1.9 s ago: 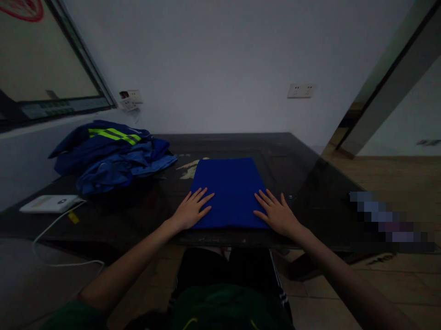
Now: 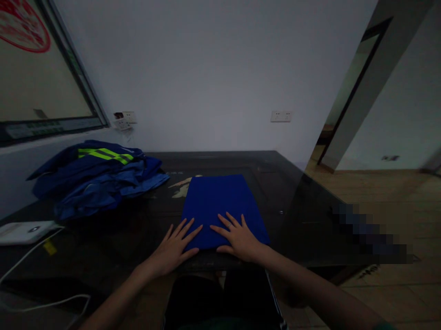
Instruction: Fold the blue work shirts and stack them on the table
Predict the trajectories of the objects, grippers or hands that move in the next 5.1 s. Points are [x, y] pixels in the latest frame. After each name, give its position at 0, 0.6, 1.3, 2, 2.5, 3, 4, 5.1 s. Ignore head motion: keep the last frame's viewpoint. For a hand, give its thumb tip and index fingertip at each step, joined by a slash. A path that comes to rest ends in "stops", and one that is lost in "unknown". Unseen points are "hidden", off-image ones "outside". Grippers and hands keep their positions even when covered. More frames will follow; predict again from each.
folded blue work shirt: [220, 209] [223, 209] [264, 185] [296, 173] [302, 183] stops
blue work shirt with reflective stripes: [91, 161] [91, 161] [91, 161] [91, 161] [91, 161] [91, 161] [94, 161] [233, 224]
left hand: [197, 250]/[202, 227] [190, 201]/[193, 195] [237, 197]/[237, 188] [281, 187]/[278, 179] [299, 207]/[299, 196] [247, 185]/[252, 180] [81, 155]/[81, 155] [174, 223]/[190, 193]
right hand: [216, 252]/[210, 226] [256, 197]/[256, 191] [287, 180]/[277, 177] [326, 181]/[320, 181] [291, 189]/[292, 183] [295, 188]/[293, 184] [226, 232]/[216, 222] [262, 200]/[256, 198]

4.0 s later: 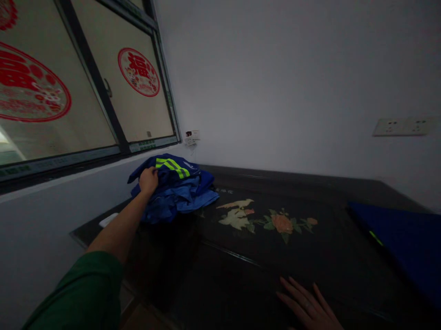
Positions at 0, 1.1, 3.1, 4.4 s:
blue work shirt with reflective stripes: [167, 171] [298, 295] [283, 303] [286, 323]
left hand: [157, 171]/[157, 169] [218, 295]/[244, 251] [248, 256]/[251, 248] [236, 277]/[232, 279]
right hand: [291, 324]/[274, 295] [395, 320]/[369, 298] [380, 320]/[380, 328] outside

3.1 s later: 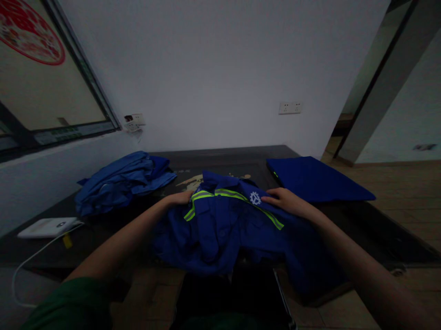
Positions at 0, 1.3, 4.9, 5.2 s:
blue work shirt with reflective stripes: [231, 227] [230, 233] [219, 223] [220, 226]
left hand: [201, 202]/[203, 197] [189, 208]/[189, 214] unknown
right hand: [260, 198]/[263, 205] [280, 219]/[278, 218] [247, 177]/[244, 172] [241, 184]/[241, 179]

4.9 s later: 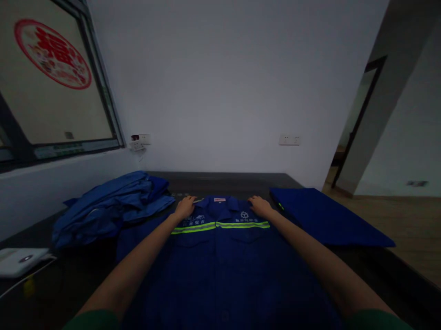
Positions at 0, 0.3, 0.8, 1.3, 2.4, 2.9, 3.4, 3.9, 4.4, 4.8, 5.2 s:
right hand: [252, 208]/[249, 202] [245, 215]/[244, 209] [229, 213]/[229, 210] [211, 223]/[211, 223] [228, 206]/[229, 206] [226, 206]/[226, 201] [231, 215]/[233, 206] [244, 201]/[244, 200] [244, 201]/[246, 201] [250, 204]/[250, 203] [240, 199]/[241, 201]

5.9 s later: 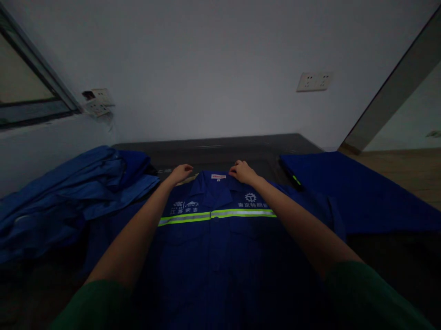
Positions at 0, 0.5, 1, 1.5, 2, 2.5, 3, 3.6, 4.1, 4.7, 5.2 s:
blue work shirt with reflective stripes: [214, 253] [216, 253] [215, 253] [215, 253] [216, 252] [217, 250] [218, 252] [221, 249] [219, 251] [220, 249] [219, 246]
left hand: [194, 171]/[196, 170] [201, 179]/[199, 176] [203, 175]/[200, 171] [202, 169]/[201, 168] [197, 167]/[196, 168] [198, 172]/[198, 170] [241, 176]/[235, 172] [236, 173]/[238, 169] [211, 169]/[214, 162] [189, 183]/[191, 182] [187, 175]/[188, 176]
right hand: [230, 173]/[230, 173] [235, 171]/[232, 169] [233, 168]/[236, 164] [236, 171]/[233, 166] [238, 164]/[236, 162] [237, 165]/[234, 165] [295, 189]/[298, 184] [329, 206]/[327, 188] [308, 191]/[307, 180] [247, 175]/[247, 175] [246, 170]/[246, 171]

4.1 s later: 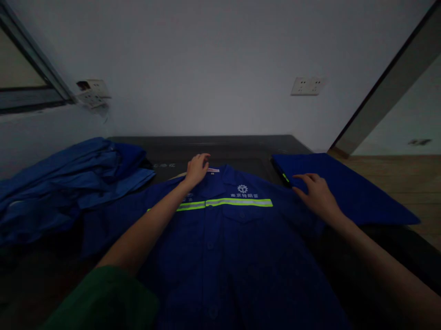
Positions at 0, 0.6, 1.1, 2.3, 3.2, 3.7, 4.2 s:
blue work shirt with reflective stripes: [211, 242] [211, 241] [211, 238] [220, 233] [220, 233] [222, 240] [229, 247]
left hand: [206, 165]/[209, 158] [184, 178]/[186, 177] [182, 170]/[183, 171] [176, 182]/[180, 176] outside outside outside
right hand: [294, 187]/[294, 177] [240, 172]/[240, 172] [239, 167]/[240, 168] [246, 175]/[246, 168] outside outside outside

